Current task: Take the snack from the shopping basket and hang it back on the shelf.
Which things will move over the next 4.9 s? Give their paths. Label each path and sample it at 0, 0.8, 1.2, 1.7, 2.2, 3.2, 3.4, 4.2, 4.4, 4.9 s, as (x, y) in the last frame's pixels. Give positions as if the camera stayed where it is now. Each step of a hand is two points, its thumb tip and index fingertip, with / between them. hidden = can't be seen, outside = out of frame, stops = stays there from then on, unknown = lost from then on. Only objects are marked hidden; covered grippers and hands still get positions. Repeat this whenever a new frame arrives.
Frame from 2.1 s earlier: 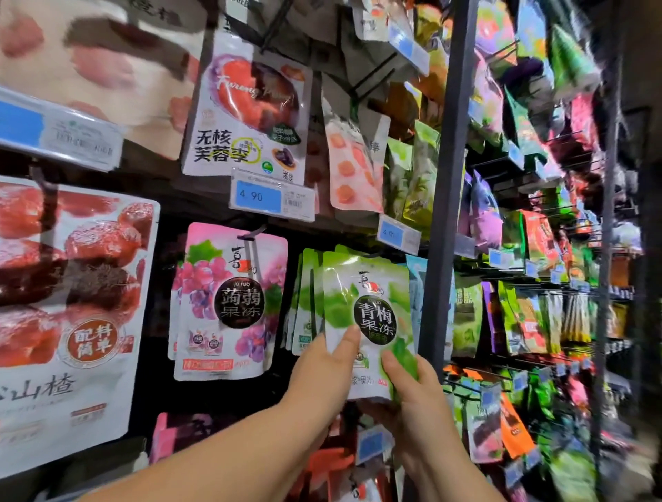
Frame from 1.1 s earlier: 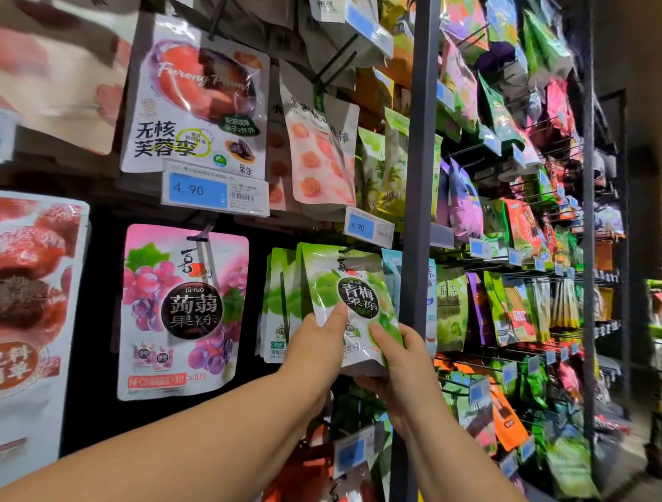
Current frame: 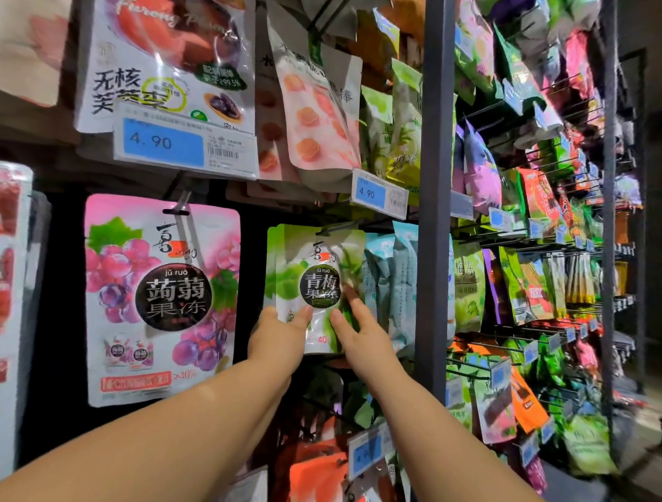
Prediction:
left hand: (312, 300)/(284, 305) (309, 340)/(302, 354) outside unknown
right hand: (331, 308)/(347, 288) (348, 345)/(360, 307) outside outside outside unknown

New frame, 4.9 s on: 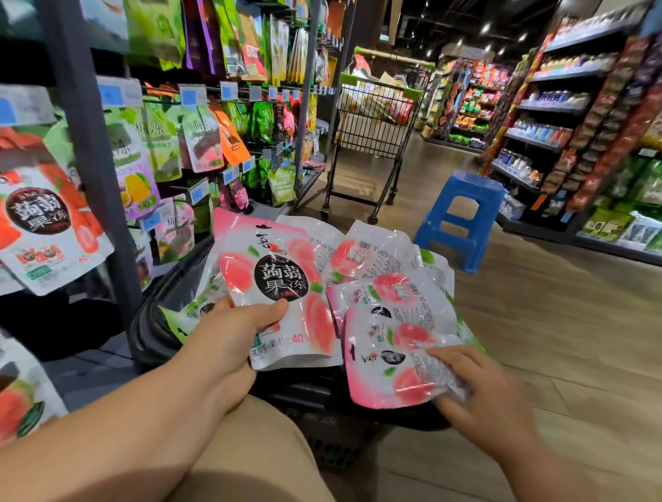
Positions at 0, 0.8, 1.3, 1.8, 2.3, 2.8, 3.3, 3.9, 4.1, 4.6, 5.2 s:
pink peach jelly pouch: (277, 290) (288, 292) (293, 288) (237, 284) outside outside outside hidden hidden outside outside
pink peach jelly pouch: (401, 360) (409, 296) (423, 289) (310, 255) (88, 212) outside outside outside outside outside outside
left hand: (292, 307)/(286, 286) (305, 312)/(293, 295) (312, 310)/(304, 287) (263, 297)/(278, 286) (80, 284)/(102, 273) outside outside unknown
right hand: (428, 388)/(424, 350) (419, 313)/(410, 303) (430, 322)/(414, 299) (354, 296)/(328, 268) (145, 263)/(146, 249) outside outside outside outside outside outside

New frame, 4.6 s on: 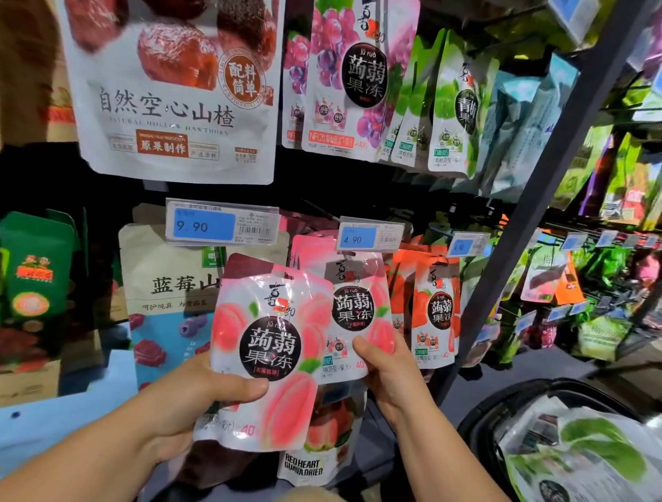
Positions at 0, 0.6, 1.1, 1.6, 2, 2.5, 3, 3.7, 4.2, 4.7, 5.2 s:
pink peach jelly pouch: (267, 355) (271, 351) (310, 341) (353, 328) (346, 315) (339, 313) (321, 294) (326, 295) (350, 309) (350, 309) hidden
pink peach jelly pouch: (352, 316) (345, 312) (309, 249) (309, 249) (309, 249) (309, 249) hidden hidden hidden hidden hidden
left hand: (264, 422)/(281, 378) (283, 413)/(284, 373) (322, 382)/(324, 353) (356, 346)/(355, 330) (350, 328)/(341, 318) (338, 325)/(297, 271) (318, 302)/(282, 254) (320, 353)/(283, 306) (449, 435)/(440, 386) outside/(646, 499) outside
right hand: (344, 342)/(357, 321) (359, 328)/(354, 332) (338, 381)/(344, 349) (351, 368)/(383, 310) (349, 357)/(376, 306) (337, 346)/(362, 298) (321, 326)/(346, 289) (342, 348)/(361, 308) (508, 438)/(513, 402) outside outside

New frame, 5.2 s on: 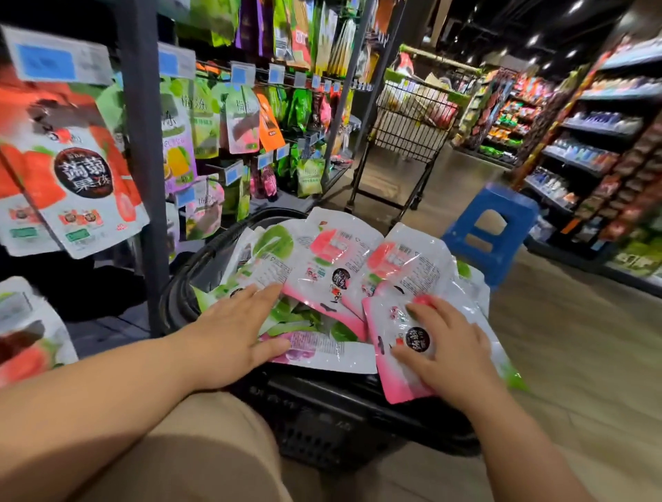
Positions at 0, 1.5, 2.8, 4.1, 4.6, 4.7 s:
pink peach jelly pouch: (419, 344) (422, 352) (327, 252) (297, 276) stops
pink peach jelly pouch: hidden hidden hidden (415, 344) (428, 300) (420, 287)
left hand: (288, 344)/(284, 279) (292, 346)/(284, 280) (331, 303)/(316, 268) (307, 315)/(303, 296) stops
right hand: (390, 342)/(405, 301) (445, 379)/(432, 350) (342, 232)/(340, 238) (409, 330)/(430, 333) (452, 277)/(450, 293) (444, 263)/(441, 276)

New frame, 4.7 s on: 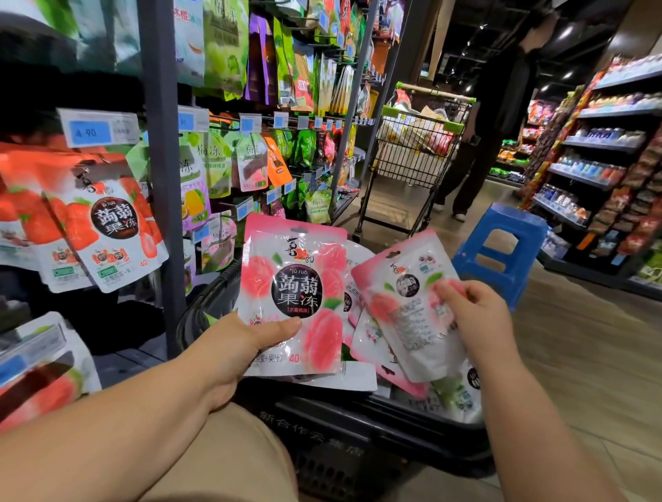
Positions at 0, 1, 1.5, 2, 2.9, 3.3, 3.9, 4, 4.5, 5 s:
pink peach jelly pouch: (293, 296) (274, 296) (278, 293) (270, 291) (275, 293) (269, 292) (255, 281) (246, 272) (141, 231) outside
pink peach jelly pouch: (416, 305) (356, 301) (364, 305) (367, 268) (328, 271) (315, 286) (301, 286) (297, 285) (229, 244) (75, 262)
left hand: (305, 329)/(304, 314) (299, 322)/(290, 311) (297, 330)/(295, 308) (299, 316)/(288, 301) (287, 310)/(288, 300) (295, 306)/(290, 306) (279, 315)/(278, 300) (271, 308)/(268, 293) (185, 267)/(184, 260) (25, 310)/(16, 293)
right hand: (437, 281)/(435, 294) (358, 319)/(400, 286) (362, 342)/(391, 297) (383, 284)/(398, 295) (359, 294)/(346, 276) (319, 305)/(324, 284) (289, 307)/(324, 262) (289, 300)/(330, 252) (258, 277)/(280, 204) (85, 310)/(105, 265)

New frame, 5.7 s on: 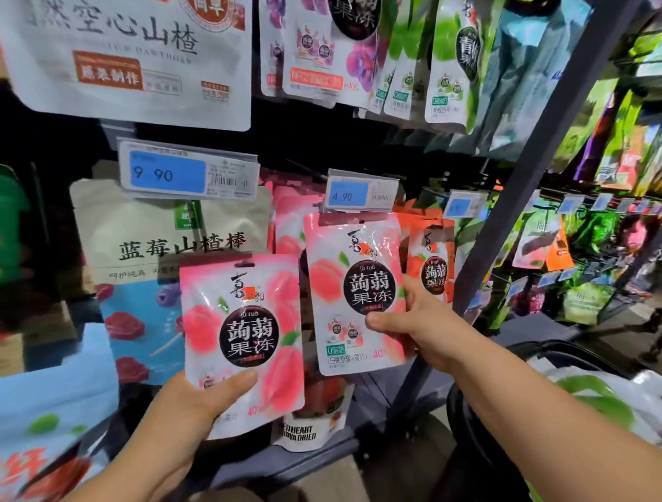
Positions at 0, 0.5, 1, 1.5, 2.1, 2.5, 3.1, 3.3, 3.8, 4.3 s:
pink peach jelly pouch: (244, 342) (227, 339) (244, 327) (312, 303) (338, 284) (333, 279) (330, 271) (326, 266) (323, 265) (325, 271)
pink peach jelly pouch: (358, 293) (345, 282) (329, 276) (330, 211) hidden hidden hidden hidden hidden hidden
left hand: (271, 387)/(263, 349) (256, 394)/(245, 348) (267, 377)/(258, 343) (314, 349)/(314, 316) (346, 314)/(342, 299) (339, 291)/(309, 279) (334, 279)/(298, 232) (328, 270)/(294, 226) (327, 286)/(301, 240) (536, 408)/(522, 385)
right hand: (368, 327)/(369, 285) (351, 315)/(357, 275) (347, 268)/(349, 276) (341, 313)/(341, 304) (360, 285)/(354, 295) (357, 280)/(354, 295) (355, 279)/(359, 293) (350, 276)/(360, 294) (383, 277)/(387, 296) (577, 358)/(580, 364)

